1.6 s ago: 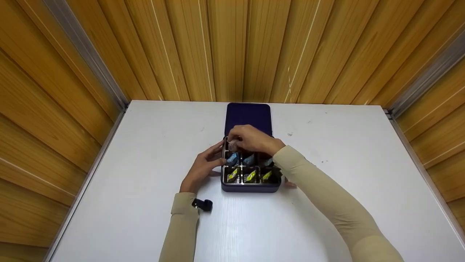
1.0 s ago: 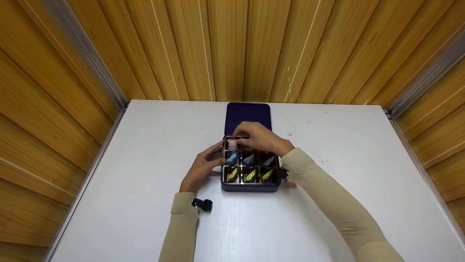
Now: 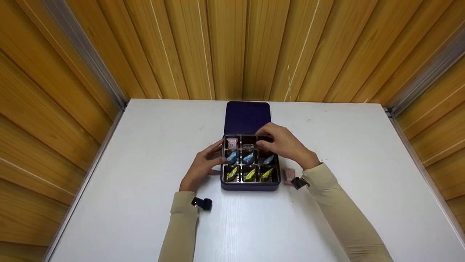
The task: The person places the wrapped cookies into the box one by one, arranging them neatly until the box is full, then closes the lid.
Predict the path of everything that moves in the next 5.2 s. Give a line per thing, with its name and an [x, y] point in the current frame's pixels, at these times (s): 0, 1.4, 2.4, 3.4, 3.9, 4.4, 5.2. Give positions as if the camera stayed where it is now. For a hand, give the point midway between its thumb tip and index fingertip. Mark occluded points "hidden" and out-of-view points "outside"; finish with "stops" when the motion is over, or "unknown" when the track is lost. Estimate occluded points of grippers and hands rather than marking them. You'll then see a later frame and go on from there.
right hand: [260, 143] [289, 156] [304, 161] [312, 167] [312, 169] [313, 169] [315, 166]

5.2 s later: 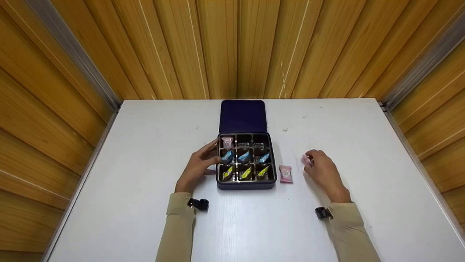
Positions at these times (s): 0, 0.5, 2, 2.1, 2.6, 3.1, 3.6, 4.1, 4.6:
pink wrapped cookie: [307, 159] [308, 158] [294, 145] [292, 144] [282, 138] [275, 136] [267, 136] [260, 135] [254, 135]
right hand: [311, 163] [311, 160] [298, 147] [296, 146] [285, 141] [277, 140] [270, 140] [263, 138] [257, 138]

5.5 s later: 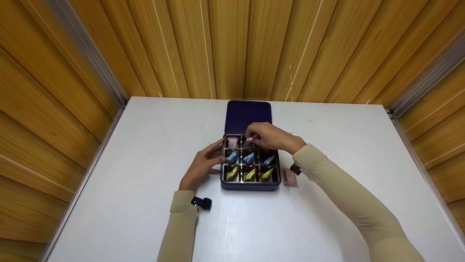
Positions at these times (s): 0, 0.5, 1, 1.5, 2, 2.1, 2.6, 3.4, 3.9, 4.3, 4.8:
right hand: [253, 143] [252, 143] [252, 143] [254, 143] [260, 141] [260, 141] [268, 141] [280, 148] [285, 155] [287, 160] [289, 164]

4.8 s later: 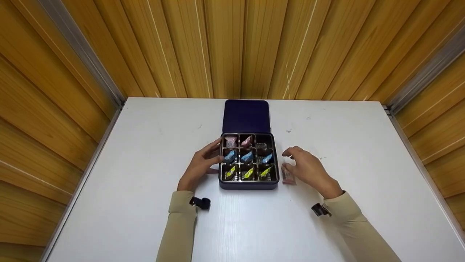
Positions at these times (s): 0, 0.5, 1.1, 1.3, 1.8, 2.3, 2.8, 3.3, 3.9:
right hand: [287, 163] [289, 168] [289, 175] [290, 176] [291, 177] [295, 176] [296, 175] stops

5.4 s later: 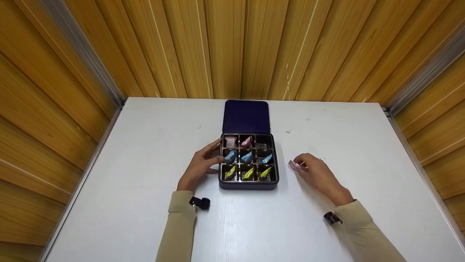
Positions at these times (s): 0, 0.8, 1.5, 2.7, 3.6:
pink wrapped cookie: [296, 167] [292, 154] [288, 146] [276, 138] [268, 138]
right hand: [298, 168] [298, 156] [292, 147] [281, 140] [272, 140]

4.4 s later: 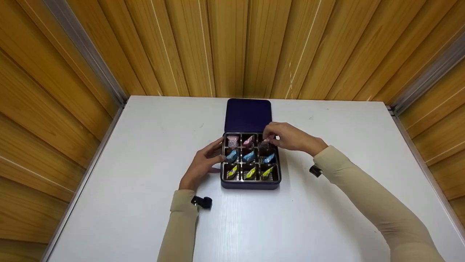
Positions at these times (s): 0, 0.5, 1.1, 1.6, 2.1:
left hand: [228, 150] [228, 150] [228, 150] [229, 150] [219, 134]

